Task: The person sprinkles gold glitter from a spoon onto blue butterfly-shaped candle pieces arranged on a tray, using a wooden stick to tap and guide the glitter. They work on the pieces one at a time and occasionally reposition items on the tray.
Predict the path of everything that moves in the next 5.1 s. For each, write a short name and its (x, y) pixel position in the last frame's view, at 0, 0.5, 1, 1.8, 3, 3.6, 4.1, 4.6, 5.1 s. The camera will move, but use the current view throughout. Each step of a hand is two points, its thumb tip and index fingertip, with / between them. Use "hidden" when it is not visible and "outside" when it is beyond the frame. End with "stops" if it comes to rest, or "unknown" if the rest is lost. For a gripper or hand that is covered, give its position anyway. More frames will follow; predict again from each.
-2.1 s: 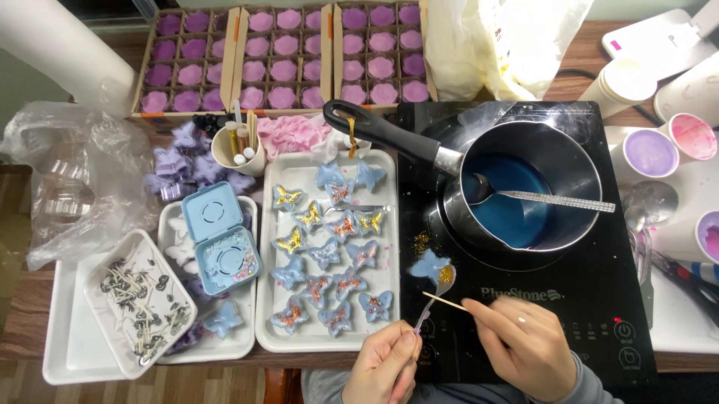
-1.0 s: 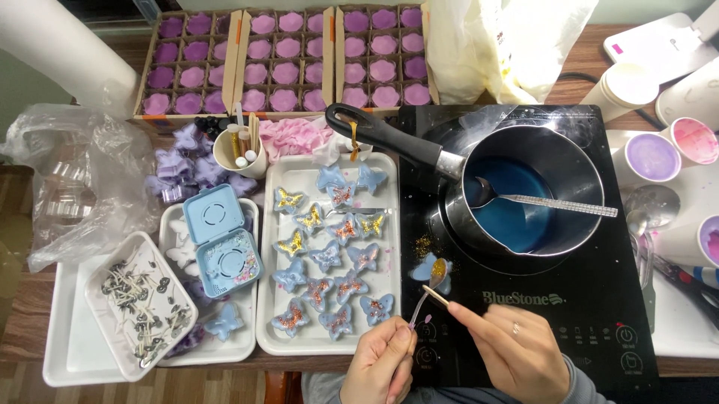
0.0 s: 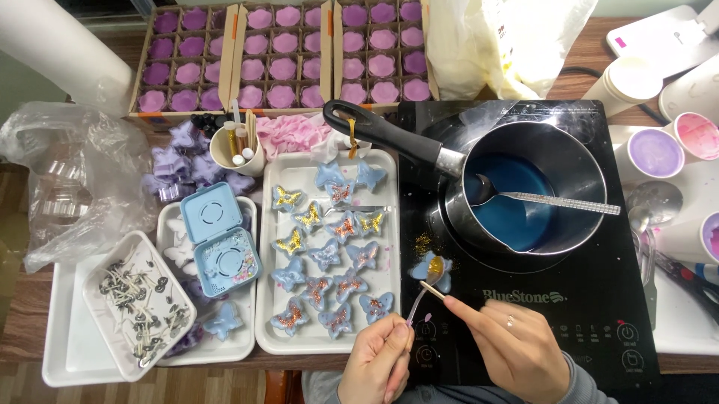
small metal spoon: (415, 307) (413, 308) (416, 311) (415, 312) (405, 303) (402, 306) (399, 308) (398, 310) (404, 308)
flat wooden stick: (449, 301) (451, 299) (463, 295) (463, 288) (462, 283) (458, 283) (458, 285) (462, 284) (467, 278)
left hand: (401, 324)/(406, 349) (401, 328)/(403, 353) (403, 334)/(406, 349) (403, 331)/(405, 354) (393, 325)/(395, 330) (389, 328)/(386, 333) (386, 333)/(381, 341) (383, 335)/(381, 338) (391, 331)/(389, 334)
right hand: (471, 321)/(453, 291) (472, 320)/(458, 292) (482, 307)/(471, 290) (475, 299)/(465, 284) (479, 293)/(467, 277) (475, 292)/(463, 277) (473, 295)/(462, 281) (476, 295)/(465, 281) (486, 290)/(475, 277)

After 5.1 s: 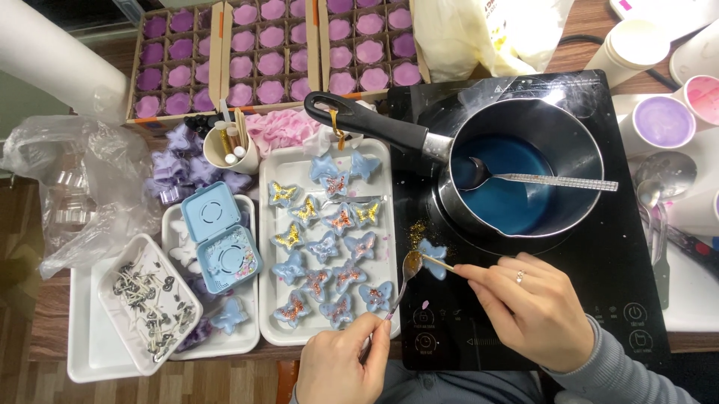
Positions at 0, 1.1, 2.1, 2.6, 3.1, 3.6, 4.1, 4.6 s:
small metal spoon: (397, 303) (412, 298) (403, 295) (404, 292) (386, 298) (401, 303) (408, 305) (414, 303)
flat wooden stick: (456, 270) (476, 268) (458, 262) (459, 261) (458, 256) (456, 281) (469, 276) (469, 278)
left hand: (383, 326)/(382, 329) (401, 318)/(392, 330) (393, 310)/(387, 327) (393, 304)/(390, 321) (373, 319)/(371, 337) (385, 323)/(386, 337) (396, 324)/(396, 331) (404, 321)/(395, 334)
right hand: (475, 282)/(464, 269) (491, 278)/(483, 263) (470, 274)/(460, 257) (473, 272)/(460, 257) (474, 266)/(465, 253) (474, 291)/(463, 275) (490, 288)/(479, 273) (489, 289)/(478, 273)

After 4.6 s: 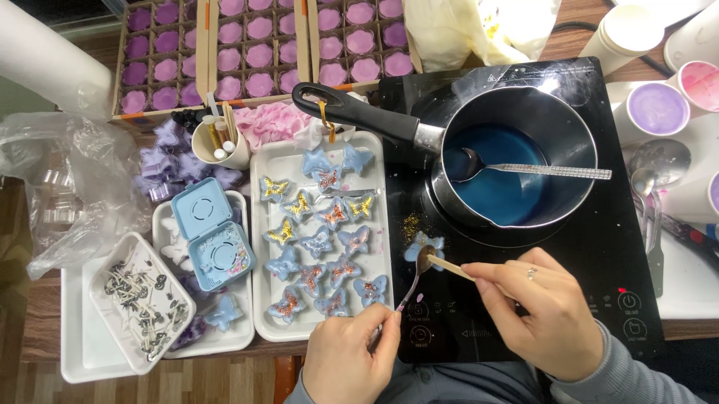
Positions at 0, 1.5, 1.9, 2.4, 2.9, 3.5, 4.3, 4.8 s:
small metal spoon: (407, 297) (393, 299) (394, 298) (395, 301) (408, 305) (409, 303) (413, 308) (415, 310)
flat wooden stick: (462, 272) (447, 273) (449, 269) (453, 272) (460, 278) stops
left hand: (397, 316)/(388, 329) (381, 322)/(367, 343) (383, 321)/(367, 344) (385, 323)/(369, 346) (397, 326)/(376, 352) (400, 323)/(378, 349) (398, 330)/(386, 349) (404, 326)/(393, 346)
right hand: (482, 282)/(470, 266) (461, 281)/(450, 267) (467, 277)/(456, 264) (470, 281)/(456, 268) (475, 284)/(465, 270) (478, 284)/(468, 269) (482, 288)/(471, 274) (475, 287)/(462, 275)

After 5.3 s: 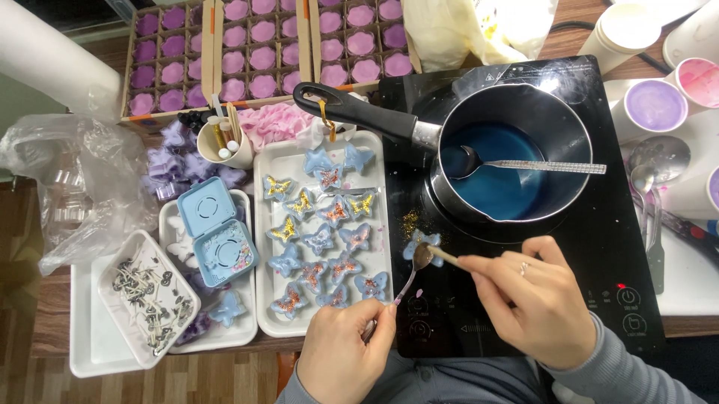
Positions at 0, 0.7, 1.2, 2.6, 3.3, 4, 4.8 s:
small metal spoon: (403, 291) (403, 290) (404, 291) (488, 263) (470, 250) (378, 229) (350, 197)
flat wooden stick: (461, 264) (459, 265) (466, 260) (490, 271) (477, 254) (386, 230) (359, 197)
blue butterfly candle: (422, 246) (422, 246) (422, 246) (422, 246) (408, 242) (308, 217) (299, 166)
left hand: (392, 309)/(384, 327) (391, 308)/(385, 325) (389, 312)/(383, 329) (413, 308)/(403, 302) (407, 255)/(395, 225) (314, 233)/(288, 204) (305, 178)/(282, 156)
right hand: (475, 276)/(464, 262) (476, 277)/(465, 266) (480, 271)/(469, 259) (490, 280)/(480, 282) (474, 266)/(473, 274) (381, 241)/(387, 241) (352, 208)/(357, 204)

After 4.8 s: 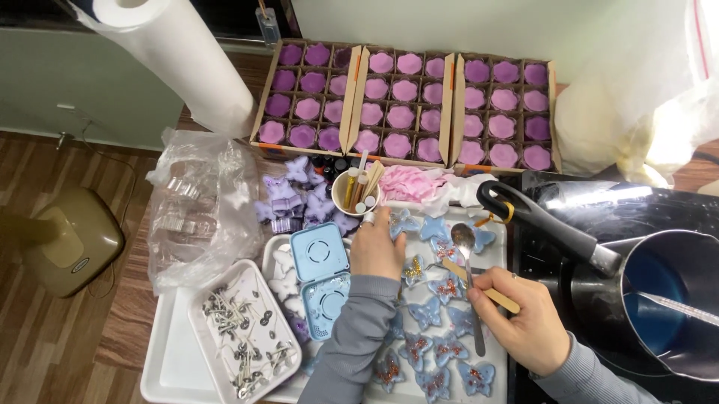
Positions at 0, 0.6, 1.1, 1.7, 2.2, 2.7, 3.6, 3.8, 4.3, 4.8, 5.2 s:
small metal spoon: (471, 283) (473, 285) (474, 289) (434, 305) (392, 308) (374, 298) (361, 296) (359, 297) (347, 298) (379, 329) (433, 335)
flat wooden stick: (481, 286) (482, 287) (483, 291) (457, 299) (447, 304) (398, 203) hidden hidden (395, 216) (463, 360) outside
copper glitter tube: (361, 191) (361, 191) (361, 191) (361, 191) (361, 191) (361, 191) (361, 191) (353, 192) (368, 214) (433, 369) outside
left hand: (402, 237)/(385, 209) (405, 240)/(393, 222) (412, 256)/(393, 237) (445, 347)/(453, 362) (400, 343)/(411, 352) (379, 329)/(393, 338) (366, 326)/(381, 335) (363, 327)/(378, 336) (354, 331)/(370, 343) (376, 350)/(396, 372) (435, 366)/(451, 386)
right hand: (472, 296)/(476, 292) (473, 298)/(477, 292) (476, 301)/(476, 301) (456, 312)/(445, 305) (437, 310)/(425, 296) (385, 198)/(378, 195) (355, 189)/(358, 177) (354, 194)/(361, 182) (374, 209)/(382, 196) (443, 359)/(452, 341) outside/(489, 392)

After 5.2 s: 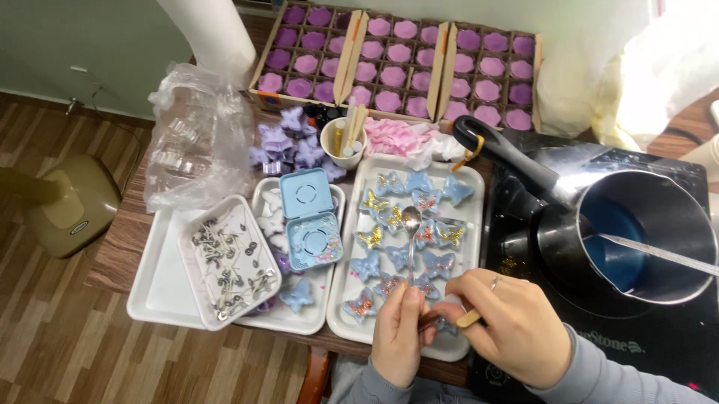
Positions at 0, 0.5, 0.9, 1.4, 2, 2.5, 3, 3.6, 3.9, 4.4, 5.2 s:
small metal spoon: (411, 264) (443, 278) (439, 278) (449, 295) (461, 298) (463, 293) (453, 324) (450, 335) (452, 337) (457, 337) (458, 338)
flat wooden stick: (470, 316) (484, 340) (550, 340) (535, 332) (545, 379) (540, 372) (595, 348) (575, 356) (579, 357) (574, 361) (572, 362)
copper glitter tube: (431, 320) (451, 333) (447, 331) (453, 361) (469, 363) (485, 360) (540, 315) (516, 304) stops
left hand: (411, 290)/(424, 310) (438, 300)/(444, 318) (434, 299)/(440, 320) (440, 321)/(444, 348) (456, 326)/(461, 350) (461, 324)/(471, 347) (439, 350)/(445, 380) (431, 366)/(450, 375) (432, 366)/(450, 373) (437, 364)/(453, 373) (438, 366)/(454, 377)
right hand: (442, 308)/(453, 293) (463, 335)/(477, 325) (505, 330)/(506, 310) (508, 324)/(513, 308) (484, 374)/(492, 331) (481, 374)/(480, 347) (537, 326)/(542, 301) (525, 319)/(534, 290) (533, 319)/(540, 291) (542, 326)/(535, 299) (554, 332)/(537, 297)

